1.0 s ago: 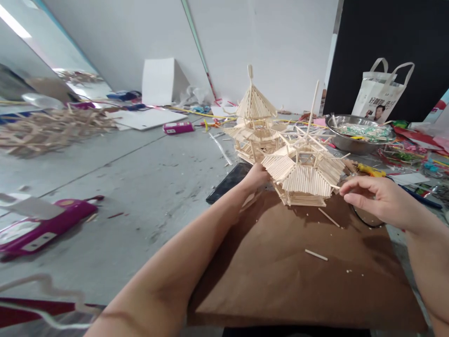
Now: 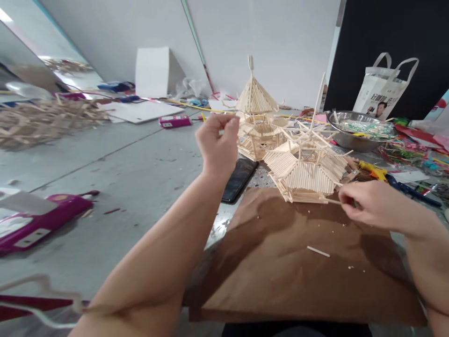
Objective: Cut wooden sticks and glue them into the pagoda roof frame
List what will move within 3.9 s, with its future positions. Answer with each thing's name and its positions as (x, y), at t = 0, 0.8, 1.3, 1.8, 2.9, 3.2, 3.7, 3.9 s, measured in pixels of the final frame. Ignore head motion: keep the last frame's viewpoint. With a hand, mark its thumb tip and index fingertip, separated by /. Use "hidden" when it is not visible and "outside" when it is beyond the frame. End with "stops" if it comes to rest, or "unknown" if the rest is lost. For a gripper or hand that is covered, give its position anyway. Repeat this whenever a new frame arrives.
short thin wooden stick: (335, 202) (311, 144) stops
right hand: (257, 209)/(255, 214) (233, 157)/(228, 158) (232, 158)/(229, 159) (233, 155)/(233, 155) stops

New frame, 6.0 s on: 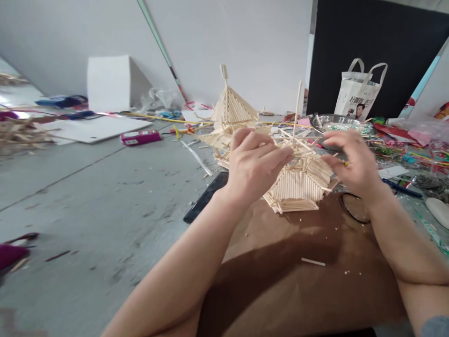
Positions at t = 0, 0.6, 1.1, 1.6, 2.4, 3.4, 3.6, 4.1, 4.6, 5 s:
short thin wooden stick: (297, 154) (273, 128) (282, 143) (310, 158) (303, 155) (304, 154) (304, 154) (286, 143) (281, 136) (282, 139)
yellow hot glue gun: (353, 168) (355, 168) (371, 142) (388, 133) (369, 156) (370, 155) (371, 155) (371, 157) (353, 170) (353, 171)
left hand: (201, 161)/(203, 163) (185, 150)/(183, 152) (197, 149)/(189, 158) (223, 178)/(223, 184) (214, 172)/(215, 178) (213, 172)/(214, 178) (213, 172)/(214, 178) (197, 149)/(192, 160) (183, 146)/(187, 151) (187, 148)/(189, 151)
right hand: (237, 160)/(238, 155) (271, 183)/(274, 184) (287, 155)/(287, 160) (279, 166)/(277, 154) (271, 187)/(270, 187) (268, 188)/(271, 188) (270, 188)/(272, 187) (265, 190)/(263, 185) (248, 202)/(253, 188) (246, 201)/(251, 188)

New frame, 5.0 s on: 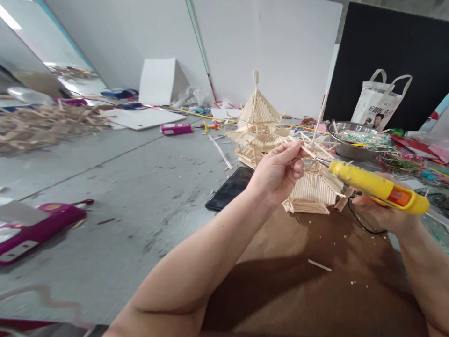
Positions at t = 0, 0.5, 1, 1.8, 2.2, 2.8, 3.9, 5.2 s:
unfinished wooden stick pagoda roof with tall center pole: (310, 181) (310, 181) (310, 181) (310, 181) (310, 181) (310, 181) (300, 180) (297, 181)
short thin wooden stick: (304, 149) (304, 148) (304, 148) (295, 144) (309, 155) (323, 163) (302, 155) (301, 156)
yellow hot glue gun: (379, 187) (380, 188) (380, 188) (425, 154) (390, 184) hidden (356, 182) (356, 182)
left hand: (209, 149)/(212, 153) (210, 150)/(213, 153) (210, 149)/(213, 152) (210, 144)/(208, 152) (219, 151)/(214, 158) (232, 161)/(223, 172) (207, 168)/(210, 152) (217, 162)/(218, 156)
right hand: (261, 206)/(266, 194) (262, 204)/(268, 196) (262, 205)/(268, 197) (306, 158)/(303, 166) (278, 181)/(280, 187) (270, 168)/(269, 163) (232, 164)/(229, 166) (230, 163)/(226, 166)

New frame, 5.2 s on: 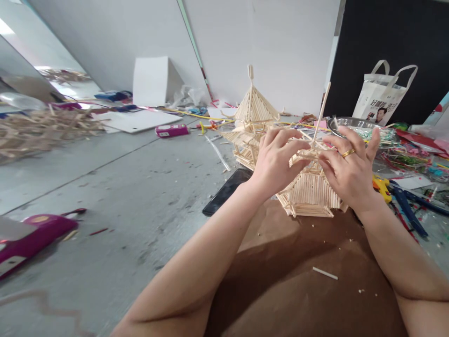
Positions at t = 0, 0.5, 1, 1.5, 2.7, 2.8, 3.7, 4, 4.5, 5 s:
unfinished wooden stick pagoda roof with tall center pole: (311, 183) (321, 188) stops
short thin wooden stick: (314, 154) (316, 155) (324, 161) (327, 163) (326, 162) (326, 161) (329, 161) stops
left hand: (219, 163)/(219, 156) (222, 162)/(221, 160) (220, 160)/(220, 164) (219, 160)/(219, 165) (218, 161)/(218, 163) (217, 161)/(218, 163) (227, 163)/(227, 161) (229, 162)/(233, 162) (225, 159)/(231, 165) (224, 158)/(231, 164)
right hand: (233, 163)/(229, 167) (231, 162)/(229, 166) (238, 166)/(244, 159) (241, 165)/(243, 164) (234, 167)/(239, 167) (235, 166)/(238, 167) (235, 165)/(237, 166) (235, 164)/(237, 166) (245, 167)/(239, 161) (242, 166)/(238, 162)

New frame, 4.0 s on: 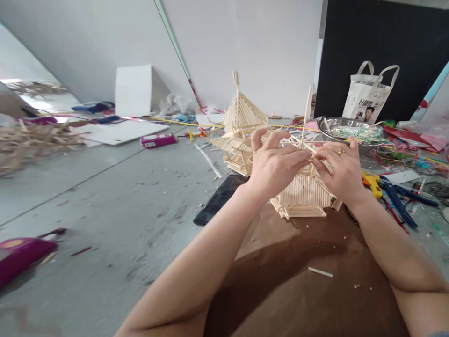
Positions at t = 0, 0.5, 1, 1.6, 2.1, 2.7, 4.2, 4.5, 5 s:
left hand: (218, 164)/(222, 164) (214, 161)/(220, 166) (212, 160)/(220, 165) (212, 161)/(219, 165) (212, 161)/(219, 166) (214, 164)/(218, 162) (212, 163)/(209, 164) stops
right hand: (223, 166)/(226, 167) (233, 168)/(227, 162) (231, 167)/(226, 163) (230, 166)/(226, 163) (229, 168)/(226, 163) (225, 165)/(224, 166) stops

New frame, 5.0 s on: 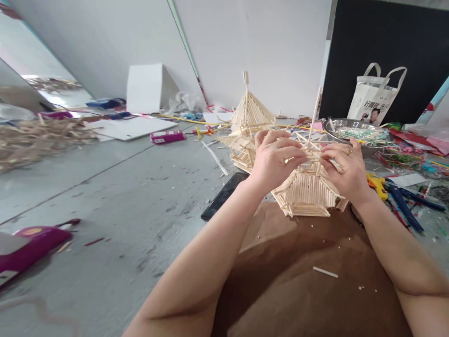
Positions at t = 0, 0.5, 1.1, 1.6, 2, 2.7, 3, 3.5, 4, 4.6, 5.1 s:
short thin wooden stick: (314, 158) (314, 158) (314, 158) (313, 157) (315, 157) (315, 158) (315, 158) (315, 158) (314, 157) (315, 157) (323, 161)
left hand: (217, 162)/(216, 165) (217, 162)/(216, 164) (218, 162)/(216, 164) (217, 162)/(214, 163) (217, 161)/(214, 164) (216, 160)/(215, 165) (216, 160)/(214, 165) (217, 160)/(215, 165) (217, 166)/(213, 157) (216, 167)/(212, 155) (227, 163)/(230, 160)
right hand: (232, 165)/(232, 167) (232, 165)/(231, 166) (231, 165)/(232, 166) (232, 165)/(232, 166) (231, 164)/(232, 165) (232, 164)/(232, 165) (232, 164)/(232, 165) (232, 164)/(232, 165) (232, 165)/(233, 166) (230, 167)/(232, 163) (236, 169)/(236, 159)

